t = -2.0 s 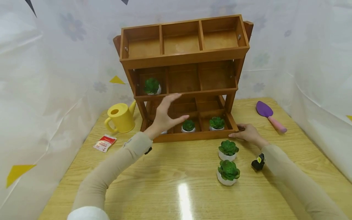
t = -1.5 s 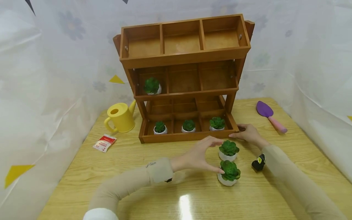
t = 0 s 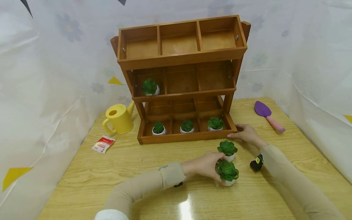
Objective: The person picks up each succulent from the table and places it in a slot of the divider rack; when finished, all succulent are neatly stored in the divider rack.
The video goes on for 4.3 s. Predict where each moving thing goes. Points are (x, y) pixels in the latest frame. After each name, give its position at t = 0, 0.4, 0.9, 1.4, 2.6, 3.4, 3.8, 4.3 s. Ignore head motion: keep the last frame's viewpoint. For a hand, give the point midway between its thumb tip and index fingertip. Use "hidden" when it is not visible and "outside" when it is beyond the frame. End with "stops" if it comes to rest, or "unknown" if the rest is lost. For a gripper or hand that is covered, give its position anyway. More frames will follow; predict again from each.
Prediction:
green succulent in white pot: (227, 174) (223, 174) (212, 166) (194, 141) (180, 90) (183, 85) stops
left hand: (229, 172) (226, 175) (215, 167) (198, 142) (183, 89) (185, 85) stops

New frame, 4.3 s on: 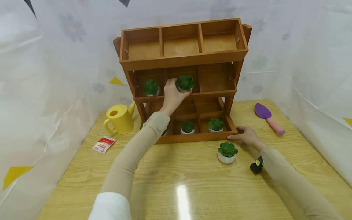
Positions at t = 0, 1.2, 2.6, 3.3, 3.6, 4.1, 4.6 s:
left hand: (187, 85) (187, 86) (225, 133) (229, 150) stops

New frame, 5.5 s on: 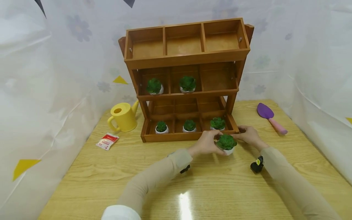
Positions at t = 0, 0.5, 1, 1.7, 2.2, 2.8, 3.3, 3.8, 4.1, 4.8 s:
green succulent in white pot: (227, 145) (225, 121) (223, 109) (225, 93) (225, 83) (225, 84) (224, 81) (222, 81) stops
left hand: (227, 145) (228, 122) (224, 109) (225, 93) (225, 82) (225, 82) (224, 81) (223, 82) (223, 83) (221, 84)

